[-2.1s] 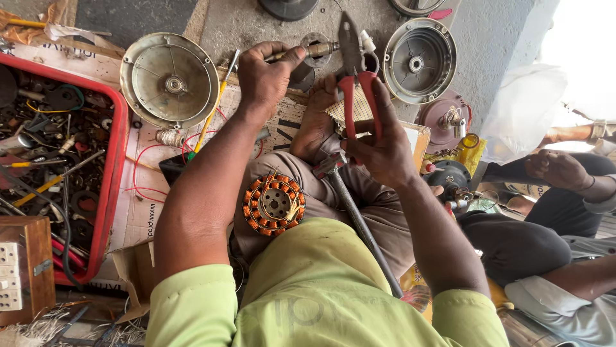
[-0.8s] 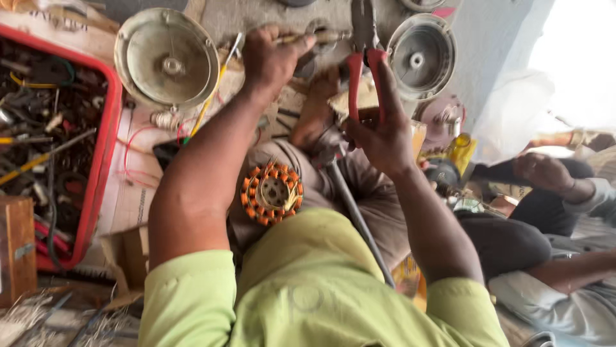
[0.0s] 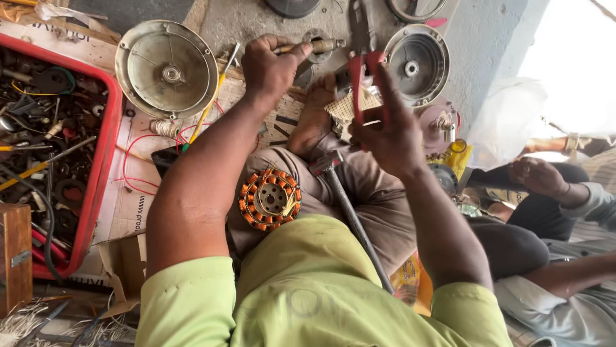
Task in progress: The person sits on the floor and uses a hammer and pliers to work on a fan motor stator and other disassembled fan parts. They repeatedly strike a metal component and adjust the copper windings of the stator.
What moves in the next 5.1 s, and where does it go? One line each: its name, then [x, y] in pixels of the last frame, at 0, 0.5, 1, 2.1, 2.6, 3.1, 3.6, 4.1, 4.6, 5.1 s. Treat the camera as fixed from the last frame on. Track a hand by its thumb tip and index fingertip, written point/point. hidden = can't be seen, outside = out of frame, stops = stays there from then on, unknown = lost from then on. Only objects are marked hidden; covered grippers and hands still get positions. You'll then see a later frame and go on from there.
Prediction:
red-handled pliers: [366, 62] [360, 59] [420, 53] [387, 42] [364, 56] [347, 65] [467, 24] [389, 43] [372, 59] [347, 75]
left hand: [308, 46]/[294, 52] [306, 45]/[295, 48] [311, 43]/[300, 44] [313, 39]/[298, 40] [312, 42]/[293, 52] [308, 41]/[297, 43] stops
right hand: [361, 130]/[394, 64] [351, 136]/[375, 78] [364, 99]/[392, 78] [376, 117]/[419, 48] [354, 129]/[380, 69] [346, 122]/[364, 69] [386, 94]/[458, 42] [369, 114]/[412, 52] [357, 123]/[382, 74] [348, 126]/[375, 78]

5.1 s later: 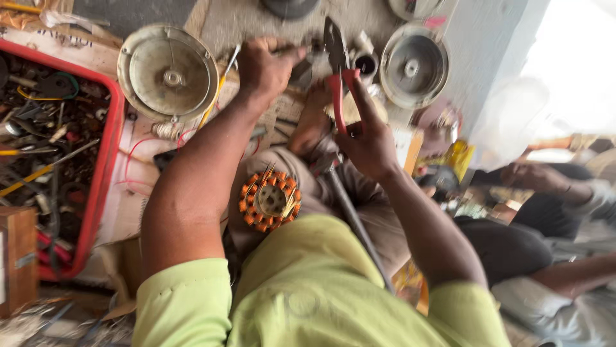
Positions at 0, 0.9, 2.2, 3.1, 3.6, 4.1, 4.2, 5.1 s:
red-handled pliers: [343, 75] [385, 40] [383, 50] [362, 69] [471, 32] [376, 54] [424, 25] [347, 72]
right hand: [345, 126]/[371, 77] [372, 117]/[415, 55] [368, 119]/[402, 49] [360, 111]/[391, 76] [389, 98]/[435, 54] [371, 130]/[403, 62] [389, 107]/[440, 47] [348, 126]/[374, 67]

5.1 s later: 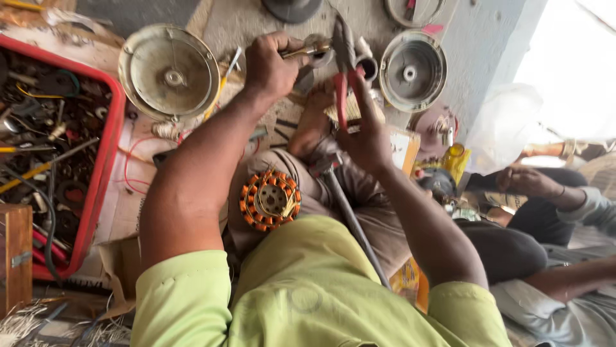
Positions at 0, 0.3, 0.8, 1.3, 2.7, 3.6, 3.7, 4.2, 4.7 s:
red-handled pliers: [348, 74] [385, 45] [362, 60] [343, 70] [345, 78] [387, 42] [446, 21] [362, 61] [355, 75]
right hand: [348, 126]/[374, 69] [377, 124]/[413, 59] [357, 133]/[379, 73] [347, 128]/[375, 66] [346, 134]/[362, 75] [372, 120]/[410, 54] [383, 114]/[437, 49] [360, 134]/[388, 68] [353, 130]/[372, 77]

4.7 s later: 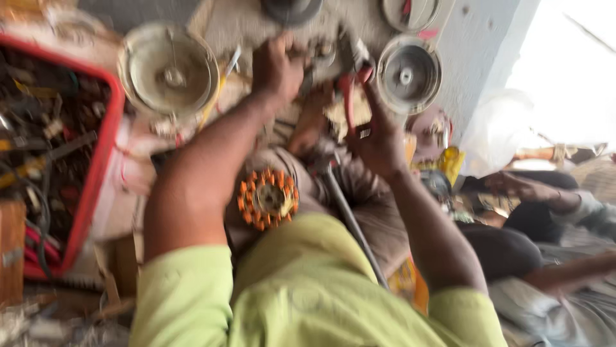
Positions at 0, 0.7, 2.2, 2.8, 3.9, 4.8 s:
red-handled pliers: [353, 77] [350, 70] [429, 27] [390, 48] [349, 79] [358, 151]
metal motor shaft: [310, 52] [307, 48] [311, 52] [313, 53] [302, 51] [314, 147]
left hand: [307, 57]/[303, 52] [307, 59]/[304, 53] [306, 58]/[302, 51] [307, 58]/[302, 53] [298, 60]/[295, 56] [311, 137]/[305, 131]
right hand: [352, 132]/[371, 80] [348, 142]/[373, 84] [392, 105]/[448, 48] [372, 123]/[414, 60] [346, 152]/[368, 104] [329, 165]/[328, 140]

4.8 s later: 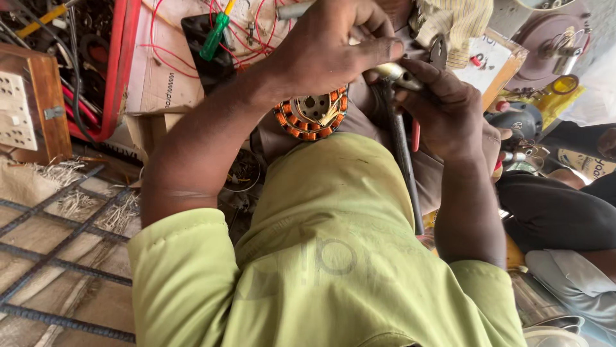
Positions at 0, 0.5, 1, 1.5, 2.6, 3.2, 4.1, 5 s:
metal motor shaft: [387, 69] [440, 67] [442, 67] [439, 75] [398, 89] hidden hidden [381, 89]
copper-wound fan stator: [311, 102] [315, 93] [315, 96] [316, 94] [301, 53] [399, 107] [541, 74] outside
left hand: [388, 54]/[382, 44] [320, 94]/[288, 50] [291, 85]/[283, 51] [345, 127]/[284, 54] [220, 22]/[334, 15] [375, 106]/[355, 82] [479, 155]/[476, 77] outside
right hand: [400, 99]/[407, 64] [449, 100]/[441, 83] [451, 102]/[443, 87] [448, 106]/[439, 92] [407, 98]/[410, 89] [361, 194]/[491, 1] [496, 104]/outside outside

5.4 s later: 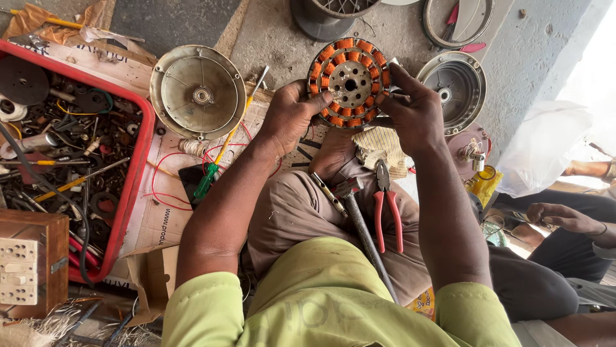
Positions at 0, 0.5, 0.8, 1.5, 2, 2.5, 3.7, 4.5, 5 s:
dark-handled hammer: [365, 237] [367, 235] [367, 239] [395, 135] [392, 149] [398, 137] [400, 135] [407, 127] [388, 149]
left hand: [329, 94]/[328, 92] [340, 56]/[335, 54] [338, 57]/[339, 54] [342, 60]/[340, 52] [345, 58]/[342, 52] [344, 63]/[344, 57] [343, 53]/[344, 61] [345, 54]/[343, 53] [348, 53]/[343, 52]
right hand: [380, 96]/[391, 62] [348, 202]/[355, 197] [349, 220]/[357, 197] [382, 130]/[397, 92] [381, 126]/[388, 93] [380, 128]/[393, 90] [396, 143]/[411, 105] [393, 135]/[410, 95] [384, 131]/[399, 92]

